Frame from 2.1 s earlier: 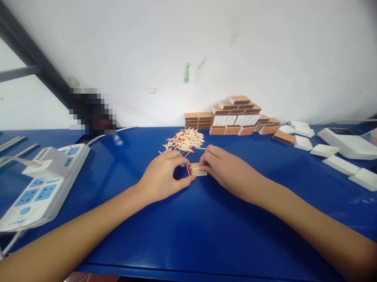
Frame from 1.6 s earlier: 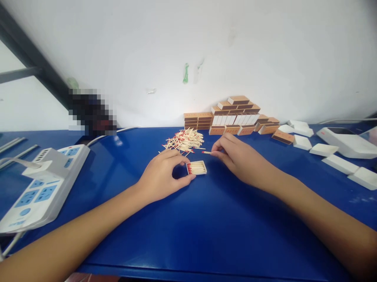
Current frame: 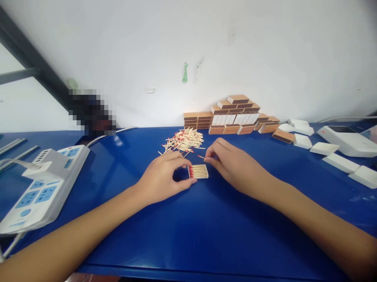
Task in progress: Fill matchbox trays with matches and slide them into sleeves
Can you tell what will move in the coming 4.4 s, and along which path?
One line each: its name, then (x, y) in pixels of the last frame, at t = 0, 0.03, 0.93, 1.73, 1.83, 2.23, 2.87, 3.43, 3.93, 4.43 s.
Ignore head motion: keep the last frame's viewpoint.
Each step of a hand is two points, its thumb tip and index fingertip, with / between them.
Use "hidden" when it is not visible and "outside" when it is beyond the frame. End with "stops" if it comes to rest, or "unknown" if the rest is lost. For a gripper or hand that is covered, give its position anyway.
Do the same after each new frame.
white matchbox tray: (199, 172) (198, 172) (200, 169) (203, 176) (201, 173) (197, 164) (194, 159) (197, 162) (198, 162) (199, 164)
brown matchbox sleeve: (283, 137) (283, 137) (283, 137) (283, 137) (283, 137) (281, 134) (248, 141) (216, 160) (216, 160) (204, 162)
left hand: (195, 180)/(193, 171) (196, 181)/(194, 172) (195, 178)/(193, 169) (197, 183)/(195, 176) (197, 181)/(194, 173) (192, 171)/(189, 164) (190, 167)/(187, 157) (193, 170)/(191, 160) (193, 172)/(192, 160) (198, 181)/(195, 154)
right hand: (207, 158)/(209, 161) (209, 157)/(211, 160) (234, 129)/(233, 130) (281, 115)/(284, 121) (277, 117)/(282, 126) (279, 138)/(285, 136) (250, 151)/(248, 140) (220, 167)/(211, 157) (219, 167)/(209, 158) (214, 173)/(199, 155)

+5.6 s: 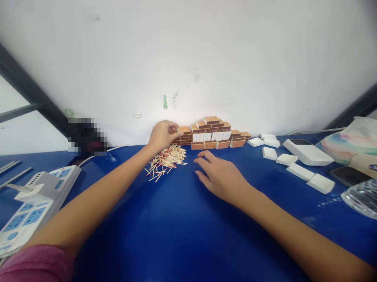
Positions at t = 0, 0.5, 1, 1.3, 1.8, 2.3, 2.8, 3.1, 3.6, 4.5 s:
white matchbox tray: (269, 154) (269, 154) (271, 157) (199, 171) (181, 192) (176, 184) (180, 189) (184, 199) (181, 190) (177, 185)
red-tipped match: hidden hidden hidden hidden (180, 165) (181, 171) (181, 192) (184, 203) (182, 193) hidden
red-tipped match: hidden hidden hidden hidden hidden hidden hidden (169, 171) (181, 161) (179, 187)
left hand: (183, 134)/(179, 129) (181, 153)/(180, 149) (158, 171)/(159, 169) (172, 188)/(169, 176) (176, 202)/(176, 189) (173, 191)/(171, 184) (176, 199)/(174, 188) (179, 209)/(178, 198) (177, 199)/(175, 188) (175, 192)/(172, 185)
right hand: (200, 172)/(196, 165) (257, 140)/(259, 141) (259, 150)/(269, 147) (198, 175)/(196, 158) (183, 165)/(187, 163) (186, 169)/(189, 173) (179, 167)/(182, 170) (173, 171)/(172, 172) (180, 165)/(184, 168) (174, 169)/(178, 170)

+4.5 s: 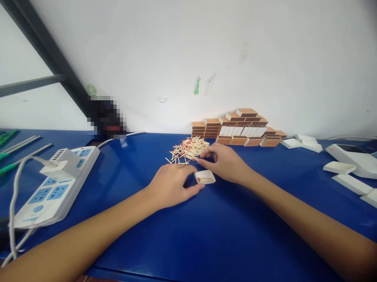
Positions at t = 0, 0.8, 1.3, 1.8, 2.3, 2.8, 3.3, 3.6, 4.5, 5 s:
white matchbox tray: (205, 177) (205, 177) (205, 177) (205, 175) (188, 147) (182, 144) (193, 156) (209, 181) (208, 181) (209, 184)
red-tipped match: hidden hidden hidden hidden hidden hidden (210, 164) (209, 167) (208, 180) (209, 184)
left hand: (202, 184)/(196, 177) (202, 185)/(197, 178) (202, 185)/(197, 177) (202, 183)/(196, 176) (188, 155)/(180, 148) (182, 152)/(175, 146) (192, 164)/(186, 156) (205, 188)/(202, 177) (204, 190)/(201, 177) (205, 192)/(203, 179)
right hand: (199, 160)/(203, 161) (208, 162)/(213, 160) (211, 162)/(214, 164) (208, 159)/(208, 162) (205, 158)/(205, 161) (186, 162)/(193, 169) (213, 166)/(218, 171) (217, 170)/(219, 173) (216, 186)/(225, 191) (219, 183)/(222, 188)

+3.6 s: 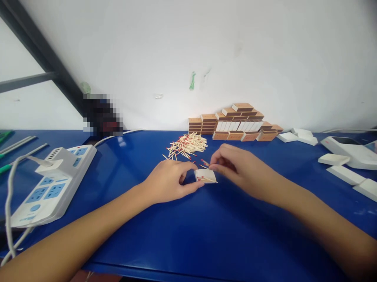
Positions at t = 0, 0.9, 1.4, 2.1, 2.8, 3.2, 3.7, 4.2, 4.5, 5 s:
white matchbox tray: (206, 176) (204, 176) (206, 179) (206, 180) (206, 184) (206, 176) (204, 172) (204, 171) (204, 176) (206, 177)
red-tipped match: (206, 163) (205, 176) (206, 180) (206, 181) hidden hidden hidden hidden hidden hidden
left hand: (202, 183)/(198, 173) (200, 185)/(198, 173) (201, 187)/(199, 175) (202, 189)/(199, 176) (202, 193)/(194, 186) (202, 186)/(198, 176) (200, 180)/(198, 169) (199, 182)/(199, 168) (200, 186)/(200, 173) (199, 183)/(200, 171)
right hand: (213, 165)/(215, 168) (213, 181)/(221, 186) (215, 178)/(218, 183) (212, 181)/(219, 189) (202, 192)/(206, 195) (208, 169)/(210, 173) (214, 165)/(213, 166) (216, 168)/(213, 170) (214, 178)/(211, 181) (222, 156)/(222, 161)

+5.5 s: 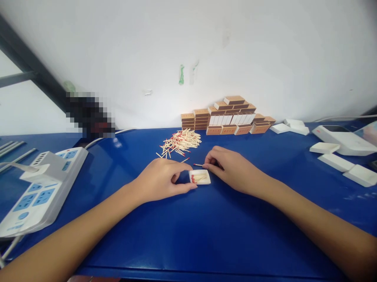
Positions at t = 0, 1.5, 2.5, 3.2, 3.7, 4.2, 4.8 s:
white matchbox tray: (200, 177) (171, 143) (190, 160) (173, 144) (180, 153) (173, 143) (185, 156)
red-tipped match: hidden (176, 164) (176, 164) (175, 163) (191, 145) hidden hidden
red-tipped match: hidden (172, 169) (172, 169) (172, 169) (172, 169) (172, 170) (190, 145)
left hand: (194, 186)/(194, 173) (169, 151)/(164, 144) (185, 169)/(183, 158) (170, 151)/(165, 144) (177, 160)/(174, 150) (172, 150)/(168, 143) (180, 163)/(179, 153)
right hand: (205, 164)/(209, 168) (189, 162)/(191, 165) (190, 154)/(190, 152) (183, 165)/(183, 165) (197, 146)/(200, 149) (181, 166)/(176, 165) (195, 151)/(187, 153)

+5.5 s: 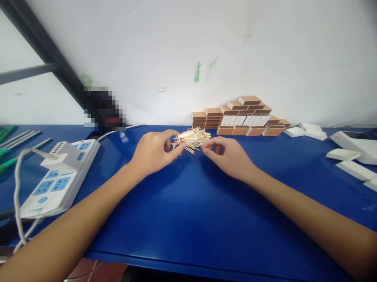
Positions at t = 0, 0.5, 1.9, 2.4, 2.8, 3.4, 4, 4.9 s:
white matchbox tray: (187, 138) (187, 141) (195, 150) (197, 154) (206, 168) (206, 169) (203, 162) (206, 171)
red-tipped match: (190, 151) (190, 152) (209, 166) (213, 154) (205, 162) hidden hidden hidden
left hand: (185, 146)/(179, 138) (184, 148)/(179, 141) (192, 157)/(187, 149) (195, 161)/(189, 154) (201, 175)/(199, 165) (201, 177)/(197, 167) (200, 172)/(197, 163) (201, 179)/(198, 170)
right hand: (203, 149)/(202, 150) (197, 152)/(198, 154) (217, 163)/(216, 167) (221, 153)/(224, 159) (212, 161)/(213, 166) (208, 164)/(214, 170) (215, 150)/(214, 154) (199, 149)/(203, 151)

